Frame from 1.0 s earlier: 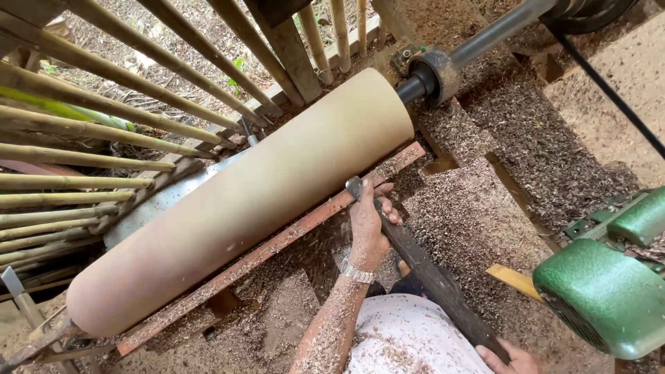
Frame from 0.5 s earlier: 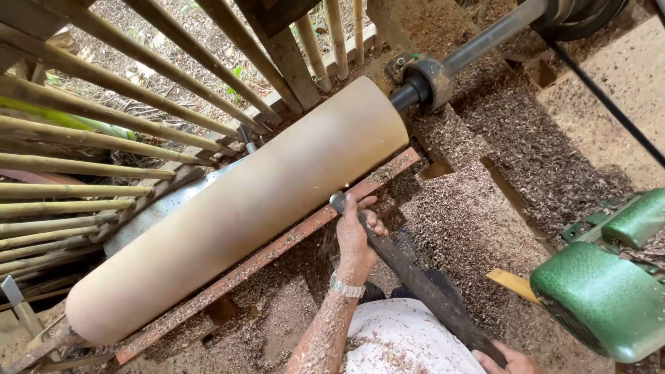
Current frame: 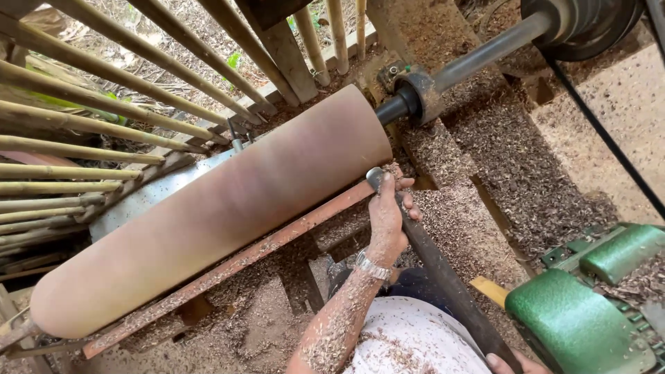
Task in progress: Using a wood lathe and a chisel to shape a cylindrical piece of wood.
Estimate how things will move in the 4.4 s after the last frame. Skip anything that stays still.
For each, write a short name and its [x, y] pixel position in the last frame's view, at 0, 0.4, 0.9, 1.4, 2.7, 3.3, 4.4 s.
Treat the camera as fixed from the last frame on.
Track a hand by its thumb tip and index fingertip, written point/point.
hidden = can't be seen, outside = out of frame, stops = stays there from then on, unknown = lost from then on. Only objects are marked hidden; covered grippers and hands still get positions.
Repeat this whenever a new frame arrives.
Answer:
long dark woodturning chisel: [442, 274] [439, 271] [435, 275] [432, 278] [412, 280] [406, 273] [443, 273]
left hand: [387, 176]/[411, 185] [383, 177]/[407, 187] [383, 178]/[408, 189] [382, 181]/[405, 192] [366, 186]/[386, 192] [350, 183]/[376, 191] [399, 167]/[423, 180]
right hand: [492, 357]/[491, 341] [493, 356]/[495, 340] [487, 361]/[489, 345] [480, 361]/[485, 348] [461, 359]/[468, 346] [461, 354]/[464, 345] [483, 357]/[489, 347]

